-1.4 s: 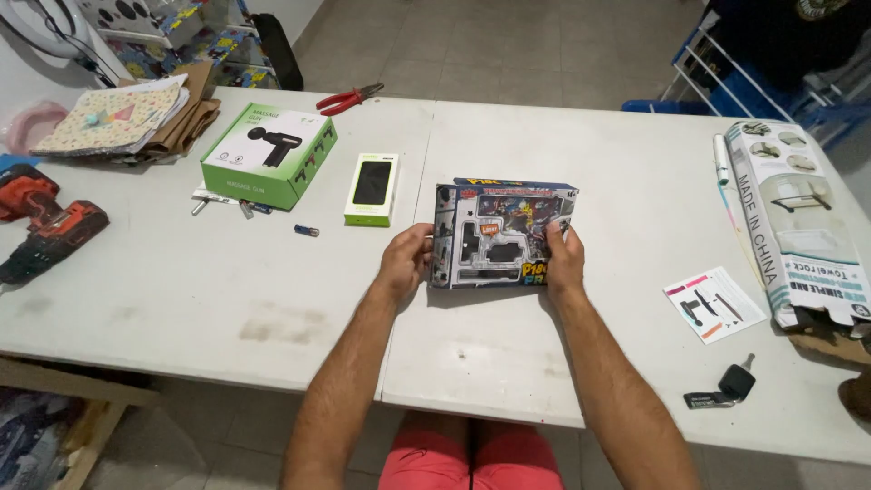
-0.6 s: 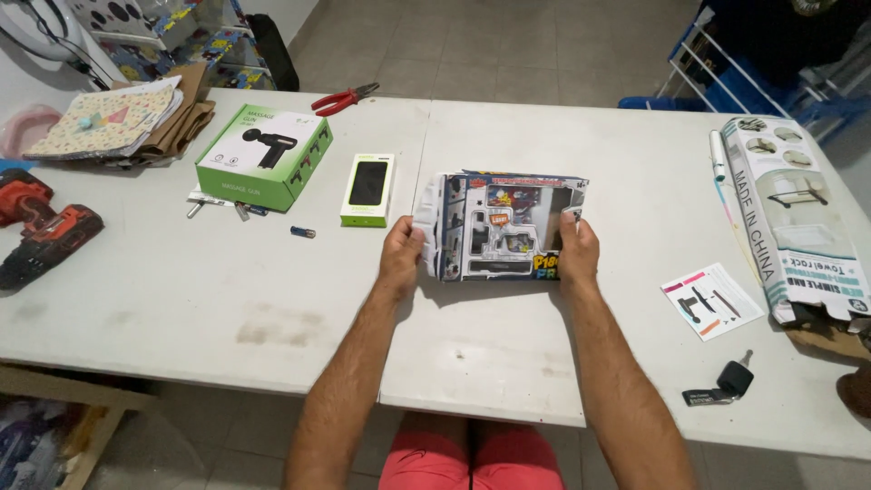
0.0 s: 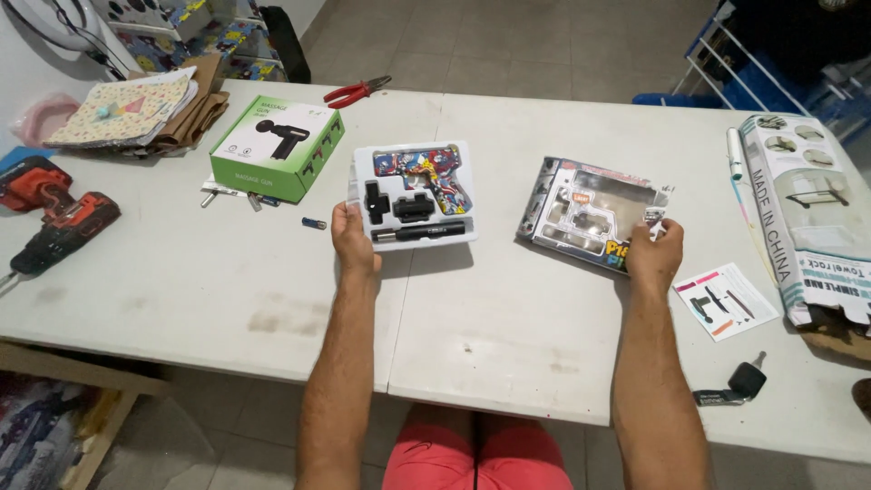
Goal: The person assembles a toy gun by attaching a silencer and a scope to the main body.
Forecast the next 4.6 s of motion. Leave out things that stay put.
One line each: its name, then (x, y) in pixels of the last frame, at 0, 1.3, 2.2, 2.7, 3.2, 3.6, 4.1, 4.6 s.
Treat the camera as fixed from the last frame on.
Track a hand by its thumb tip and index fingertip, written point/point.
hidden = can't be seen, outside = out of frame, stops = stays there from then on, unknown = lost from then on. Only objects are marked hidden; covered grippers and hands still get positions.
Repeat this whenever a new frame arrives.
white plastic tray: (414, 197) (477, 248) (476, 256) (474, 259) (469, 262) (475, 270) (464, 274) (464, 274)
colorful toy pistol: (426, 169) (491, 228) (489, 235) (495, 235) (486, 236) (486, 240) (483, 222) (569, 231)
short black laser attachment: (374, 201) hidden hidden hidden (428, 265) stops
black toy scope: (414, 207) (471, 258) (472, 262) (473, 264) hidden hidden hidden (463, 279)
left hand: (350, 205)/(360, 204) (494, 246)/(470, 235) (467, 246)/(466, 244) (505, 264)/(477, 233) (510, 277)/(505, 232) (477, 250)/(481, 234) (487, 263)/(485, 253) (402, 233)/(415, 221)
right hand: (643, 226)/(668, 223) (504, 251)/(497, 240) (514, 257)/(494, 244) (517, 242)/(503, 243) (506, 242)/(492, 251) (494, 260)/(502, 248) (534, 254)/(498, 238) (548, 260)/(545, 241)

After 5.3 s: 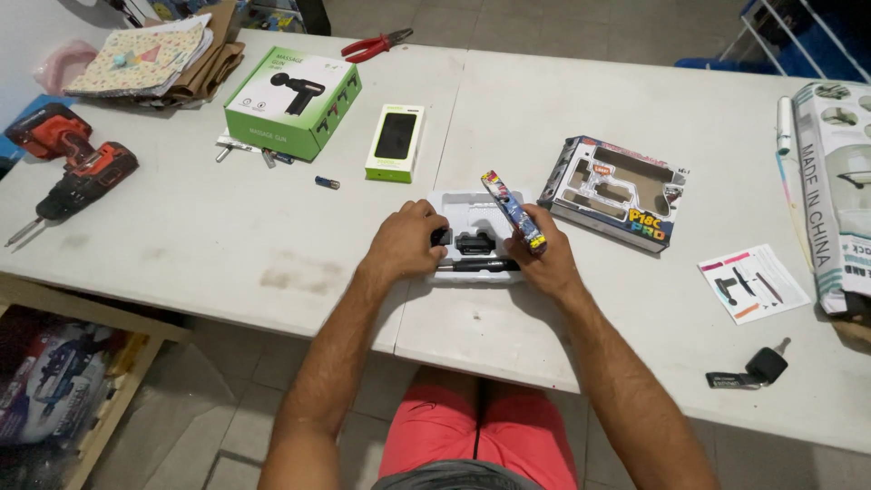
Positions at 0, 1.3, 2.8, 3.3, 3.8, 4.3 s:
colorful toy pistol: (514, 212) (509, 211) (558, 209) (554, 211) (544, 217) (547, 215)
short black laser attachment: (440, 237) (450, 241) (521, 219) (512, 221) (491, 208) (487, 198)
left hand: (442, 252)/(446, 226) (440, 247)/(451, 231) (523, 243)/(519, 217) (511, 231)/(510, 208) (491, 214)/(481, 191) (488, 206)/(473, 189)
right hand: (505, 241)/(517, 209) (505, 241)/(515, 209) (519, 234)/(531, 213) (546, 227)/(534, 236) stops

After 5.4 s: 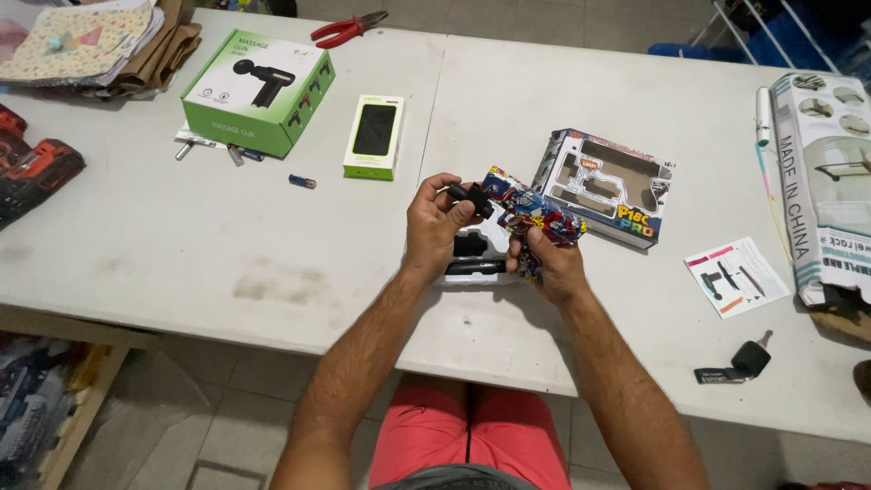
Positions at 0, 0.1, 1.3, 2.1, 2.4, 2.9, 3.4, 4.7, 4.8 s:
colorful toy pistol: (533, 212) (534, 212) (533, 216) (523, 214) stops
short black laser attachment: (471, 199) (471, 199) (462, 194) (463, 201) (464, 202) (467, 207) (468, 205) (474, 196) (486, 187)
left hand: (471, 201)/(456, 183) (471, 201)/(456, 183) (458, 195)/(457, 182) (462, 195)/(463, 187) (468, 199)/(466, 188) (470, 202)/(467, 189) (467, 202)/(467, 180) (468, 205)/(468, 210) (469, 208)/(469, 212)
right hand: (530, 228)/(516, 233) (530, 228)/(516, 236) (530, 231)/(519, 236) (519, 230)/(511, 234) (518, 233)/(510, 239) (514, 241)/(507, 247) (510, 250)/(498, 252) (498, 248)/(499, 260) (497, 240)/(505, 250)

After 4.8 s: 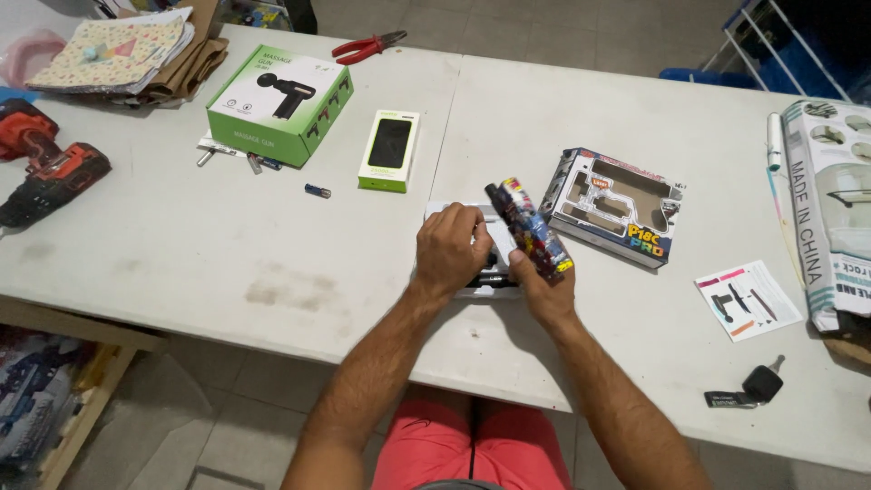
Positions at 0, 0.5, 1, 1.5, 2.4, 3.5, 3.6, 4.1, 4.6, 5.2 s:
colorful toy pistol: (532, 231) (558, 221) (541, 223) (540, 225) (579, 208) (594, 205) (593, 203) (589, 207) (586, 209) (573, 206)
short black laser attachment: (497, 200) (513, 194) (494, 211) (494, 212) (557, 190) (587, 183) (581, 181) hidden hidden (536, 186)
left hand: (480, 221)/(480, 224) (479, 218)/(480, 209) (486, 218)/(476, 184) (490, 221)/(478, 187) (486, 234)/(480, 188) (492, 240)/(492, 207) (490, 239)/(491, 207) stops
right hand: (506, 253)/(514, 263) (563, 233)/(537, 249) (555, 236)/(526, 251) (552, 238)/(524, 249) (548, 235)/(549, 239) (558, 231)/(577, 217) (557, 231)/(580, 215) (559, 230)/(583, 211) (554, 231)/(578, 211) (566, 228)/(558, 240)

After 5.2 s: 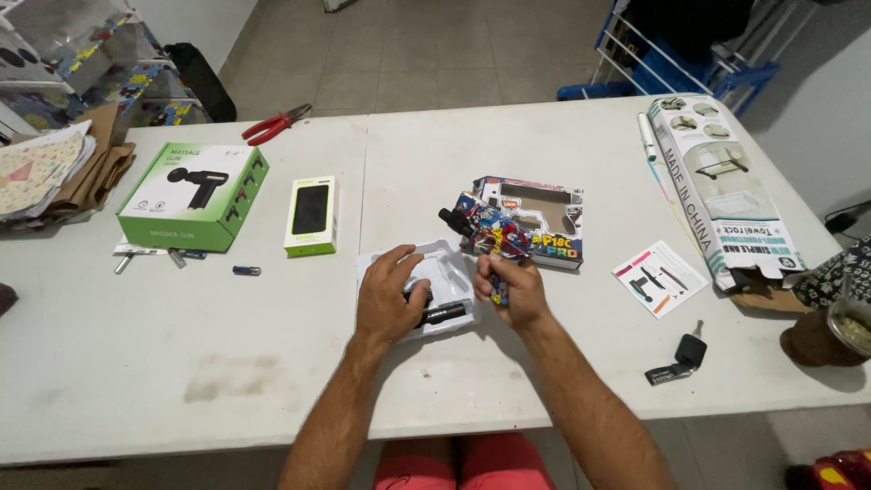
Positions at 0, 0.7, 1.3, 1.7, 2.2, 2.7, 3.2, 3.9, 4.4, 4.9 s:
colorful toy pistol: (493, 233) (525, 219) (546, 216) (546, 215) (534, 218) (536, 218) (532, 220) (480, 247) (475, 249) (469, 254)
short black laser attachment: (456, 222) (492, 202) (527, 194) (527, 191) (513, 195) (517, 193) (513, 195) (435, 238) (427, 242) (422, 248)
right hand: (492, 254)/(488, 266) (510, 242)/(512, 249) (518, 243)/(514, 260) (518, 243)/(513, 259) (505, 251)/(502, 267) (507, 248)/(504, 263) (505, 250)/(504, 258) (488, 262)/(475, 277) (487, 268)/(472, 288) (479, 273)/(468, 297)

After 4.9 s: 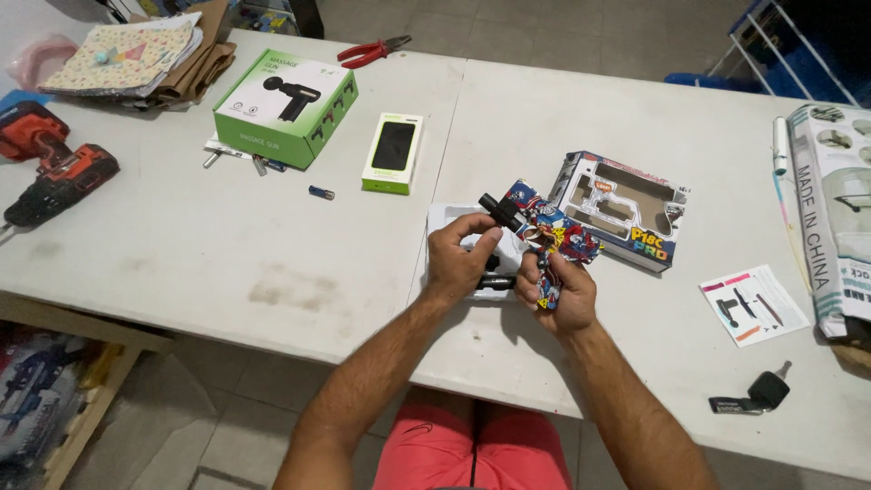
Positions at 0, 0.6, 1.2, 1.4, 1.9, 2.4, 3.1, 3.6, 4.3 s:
white plastic tray: (482, 253) (482, 253) (482, 253) (482, 253) (482, 252) (474, 248) (461, 250) (478, 252) (491, 244)
colorful toy pistol: (550, 229) (590, 217) (554, 226) (551, 225) (547, 229) (531, 233) (529, 232) (541, 212) (502, 231)
short black laser attachment: (501, 211) (552, 190) (521, 208) (518, 207) (514, 210) (499, 213) (505, 211) (555, 181) (519, 202)
left hand: (499, 231)/(493, 224) (476, 248)/(477, 239) (482, 273)/(468, 250) (483, 273)/(462, 255) (483, 268)/(464, 256) (468, 266)/(456, 240) (454, 269)/(444, 242) (448, 254)/(465, 242) (466, 252)/(459, 235)
right hand: (555, 251)/(536, 273) (591, 235)/(568, 248) (535, 249)/(533, 265) (531, 249)/(530, 266) (526, 257)/(525, 274) (508, 257)/(505, 274) (506, 259)/(508, 272) (534, 250)/(551, 211) (512, 266)/(516, 229)

